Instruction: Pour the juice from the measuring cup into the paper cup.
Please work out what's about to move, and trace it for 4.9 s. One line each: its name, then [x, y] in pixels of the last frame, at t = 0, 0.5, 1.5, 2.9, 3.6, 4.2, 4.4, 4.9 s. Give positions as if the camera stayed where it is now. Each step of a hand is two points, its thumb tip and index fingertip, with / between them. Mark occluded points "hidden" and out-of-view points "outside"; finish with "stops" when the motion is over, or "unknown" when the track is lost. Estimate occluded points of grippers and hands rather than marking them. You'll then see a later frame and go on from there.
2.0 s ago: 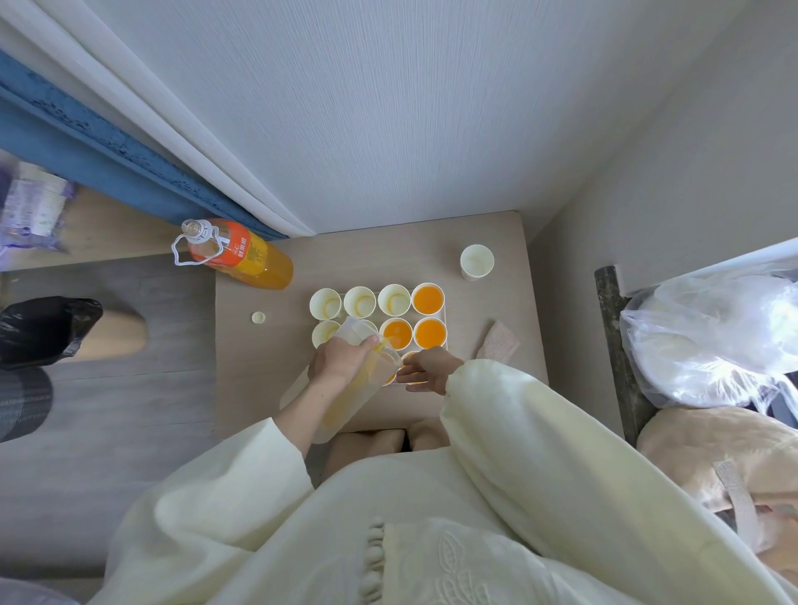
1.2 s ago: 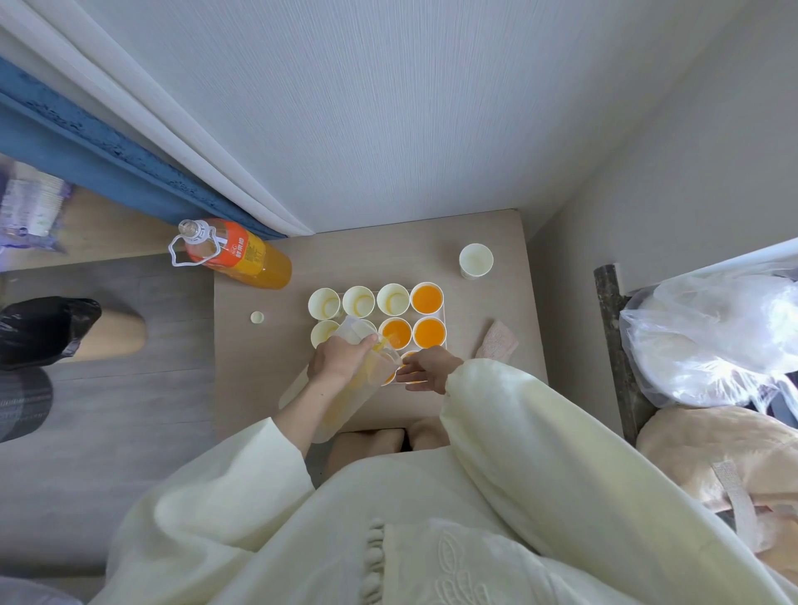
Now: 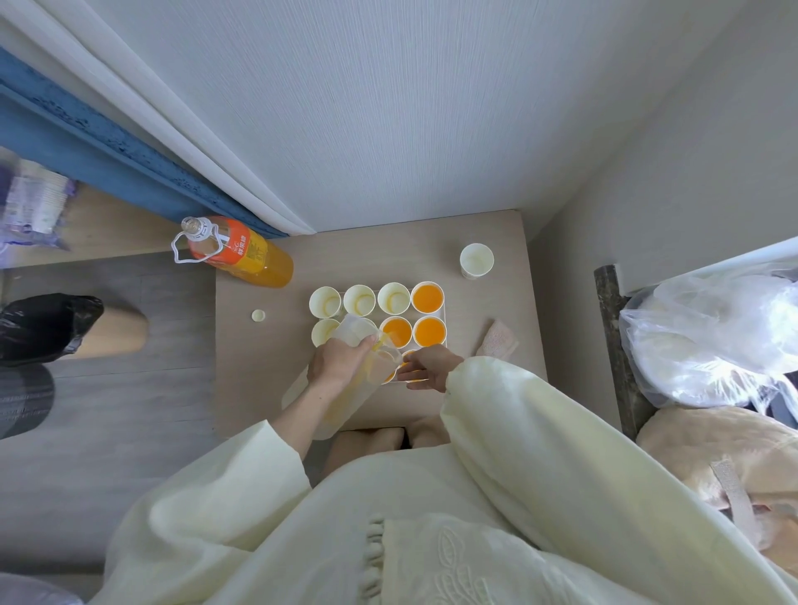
clear plastic measuring cup: [347, 378] [344, 371] [347, 339] [349, 331] [346, 333] stops
left hand: [372, 334]/[354, 360] [349, 341]/[334, 361] [370, 290]/[352, 313] [377, 283]/[354, 301] stops
right hand: [400, 359]/[402, 363] [399, 352]/[396, 357] [400, 324]/[393, 326] stops

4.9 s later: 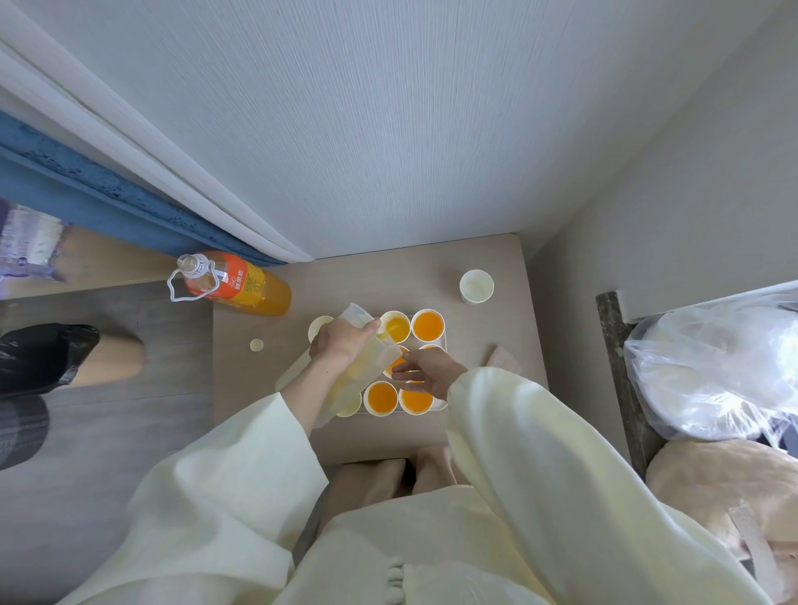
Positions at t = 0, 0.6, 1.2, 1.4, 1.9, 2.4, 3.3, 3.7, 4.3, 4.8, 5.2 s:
clear plastic measuring cup: [343, 364] [343, 362] [341, 362] [343, 362] [343, 362] [342, 361] [340, 355] [340, 354] [337, 353] stops

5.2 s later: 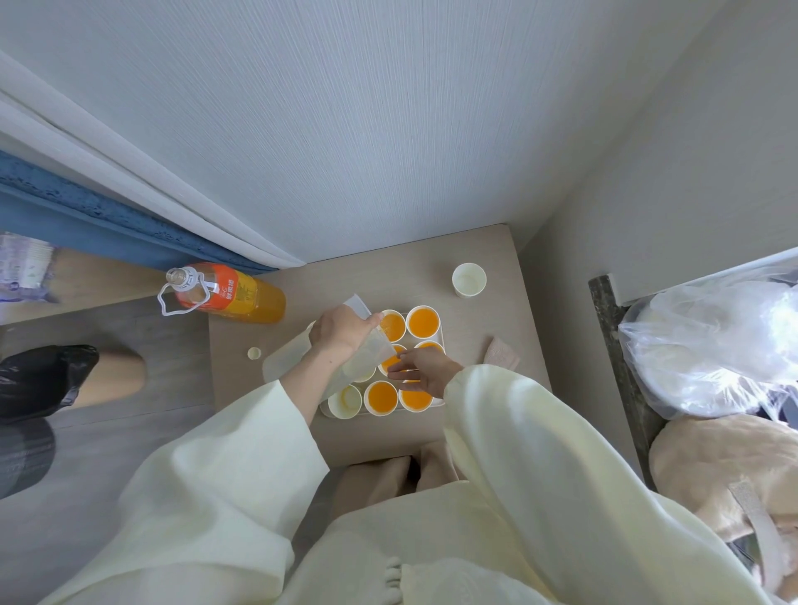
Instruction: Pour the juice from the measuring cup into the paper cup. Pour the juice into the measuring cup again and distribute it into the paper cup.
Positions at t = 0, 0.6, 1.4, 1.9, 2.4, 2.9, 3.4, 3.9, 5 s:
clear plastic measuring cup: [330, 351] [328, 340] [328, 343] [334, 355] [304, 318] [311, 282] [325, 255] [329, 263] [333, 263]
left hand: [382, 311]/[353, 328] [391, 309]/[361, 321] [385, 311]/[356, 323] [346, 338]/[329, 356] [290, 324]/[288, 354] [285, 299]/[297, 300] [311, 272]/[309, 270] [315, 281]/[309, 275] [170, 361]/[168, 366]
right hand: [397, 358]/[392, 359] [399, 367]/[395, 359] [397, 365]/[392, 361] [384, 353]/[385, 363] [353, 327]/[348, 325] [354, 307]/[353, 306] [359, 284]/[359, 281] [360, 290]/[359, 294] [159, 311]/[173, 307]

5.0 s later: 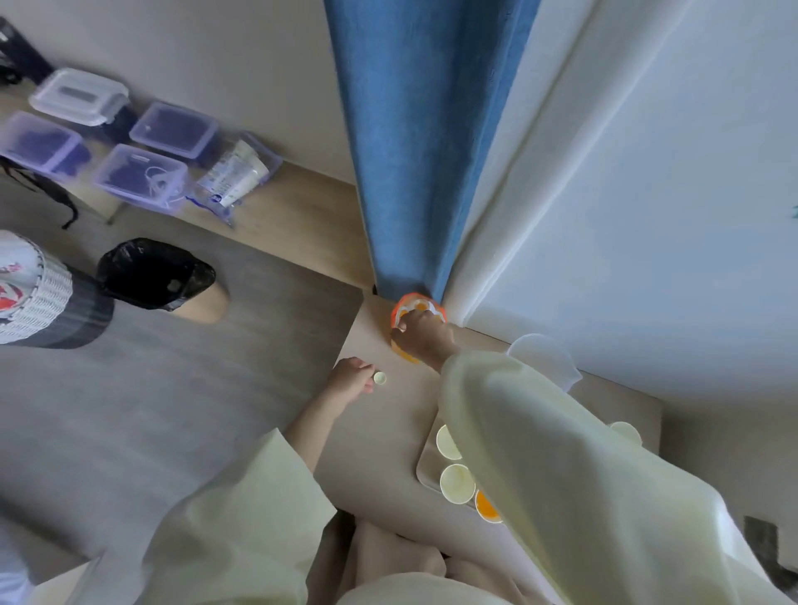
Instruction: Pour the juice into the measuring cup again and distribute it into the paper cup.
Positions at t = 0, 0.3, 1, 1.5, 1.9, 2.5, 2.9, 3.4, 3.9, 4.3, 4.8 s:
large orange juice bottle: [416, 328] [419, 332] [426, 349] [452, 356] [453, 379] [438, 398] [436, 404] [431, 405] [428, 408] stops
left hand: [367, 369]/[371, 376] [381, 357]/[376, 354] [442, 391]/[422, 339] [477, 396]/[441, 337] [479, 421]/[460, 369] [475, 432]/[446, 376] [465, 432]/[444, 382] [463, 435]/[442, 385] [462, 437]/[440, 387] [456, 437]/[434, 386] [451, 436]/[430, 386]
right hand: [401, 329]/[402, 327] [413, 294]/[424, 307] [422, 285]/[464, 315] [493, 261]/[539, 311] [539, 318]/[555, 368] [500, 378]/[525, 359] [508, 385]/[530, 366] [509, 388]/[531, 368] [505, 389]/[528, 371] [503, 394]/[525, 368] [501, 395]/[523, 369]

